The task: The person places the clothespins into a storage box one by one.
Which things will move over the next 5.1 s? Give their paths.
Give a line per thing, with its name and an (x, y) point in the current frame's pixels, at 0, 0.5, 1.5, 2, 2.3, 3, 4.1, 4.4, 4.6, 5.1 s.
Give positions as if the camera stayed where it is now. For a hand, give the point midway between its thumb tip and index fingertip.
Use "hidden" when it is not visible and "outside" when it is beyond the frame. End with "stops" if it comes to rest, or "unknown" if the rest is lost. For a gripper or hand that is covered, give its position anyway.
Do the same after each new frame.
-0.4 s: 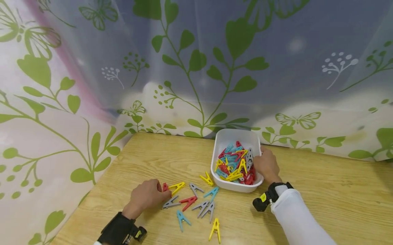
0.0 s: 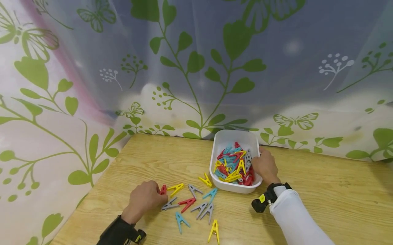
red clothespin: (163, 190) (162, 194) (197, 155) (230, 145) hidden hidden hidden hidden hidden hidden
yellow clothespin: (176, 189) (176, 189) (176, 189) (176, 189) (176, 189) (176, 189) (176, 186) (176, 182) (179, 171) (219, 148)
left hand: (163, 195) (161, 197) (195, 159) (226, 148) (223, 143) (180, 174) (172, 188) (173, 183) (178, 173) (214, 151)

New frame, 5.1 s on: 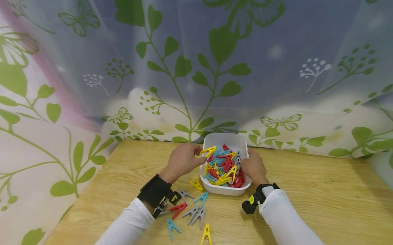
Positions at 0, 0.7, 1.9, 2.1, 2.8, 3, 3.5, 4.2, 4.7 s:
yellow clothespin: (209, 152) (231, 160) (231, 160) (231, 160) (231, 160) (231, 160) (231, 160) hidden hidden
gray clothespin: hidden hidden (163, 207) (163, 206) (160, 199) (161, 186) (187, 163) hidden hidden
left hand: (203, 155) (209, 151) (171, 204) (170, 204) (168, 197) (169, 186) (195, 164) (220, 145) (189, 176)

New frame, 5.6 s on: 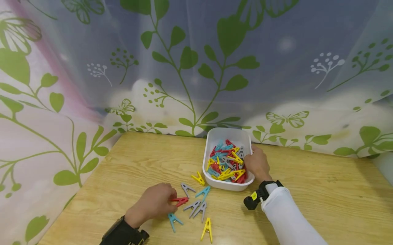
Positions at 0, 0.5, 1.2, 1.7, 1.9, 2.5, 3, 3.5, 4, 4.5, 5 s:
red clothespin: (181, 201) (179, 200) (209, 152) (222, 152) (222, 152) (222, 152) (222, 152) (222, 152) (222, 152) hidden hidden
yellow clothespin: (198, 178) (198, 178) (198, 178) (198, 178) (198, 178) (198, 178) (199, 179) (199, 179) (185, 164) (213, 145) (237, 152)
left hand: (177, 202) (177, 199) (207, 155) (224, 144) (214, 147) (197, 167) (197, 173) (196, 174) (184, 163) (210, 145) (208, 149)

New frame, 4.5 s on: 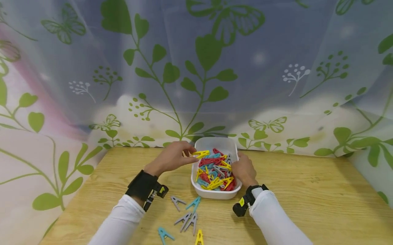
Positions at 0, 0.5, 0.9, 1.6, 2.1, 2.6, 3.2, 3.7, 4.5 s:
yellow clothespin: (201, 154) (225, 160) hidden hidden hidden hidden hidden hidden hidden
gray clothespin: (177, 202) (177, 202) (177, 202) (178, 203) (180, 200) (176, 194) (190, 161) (212, 158) hidden
left hand: (197, 155) (196, 159) (183, 177) (183, 200) (185, 202) (182, 194) (196, 163) (213, 156) (189, 182)

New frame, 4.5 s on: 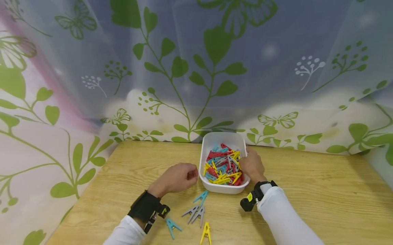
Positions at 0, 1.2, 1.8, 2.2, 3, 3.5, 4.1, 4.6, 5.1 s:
blue clothespin: (201, 197) (201, 196) (192, 176) (206, 153) hidden hidden hidden hidden hidden
gray clothespin: (191, 212) (191, 212) (191, 212) (191, 212) (191, 212) (191, 212) (188, 210) (193, 172) (220, 150)
left hand: (197, 176) (196, 199) (186, 178) (199, 158) (197, 163) (189, 204) (183, 213) (188, 176) (214, 149)

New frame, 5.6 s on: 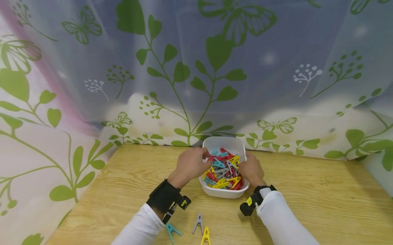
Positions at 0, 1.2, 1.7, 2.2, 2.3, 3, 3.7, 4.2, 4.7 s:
blue clothespin: (172, 231) (174, 230) (174, 228) (176, 220) (176, 215) (207, 172) (210, 181) stops
left hand: (209, 158) (182, 231) (182, 230) (184, 220) (185, 215) (213, 172) (211, 166) (197, 203) (196, 224)

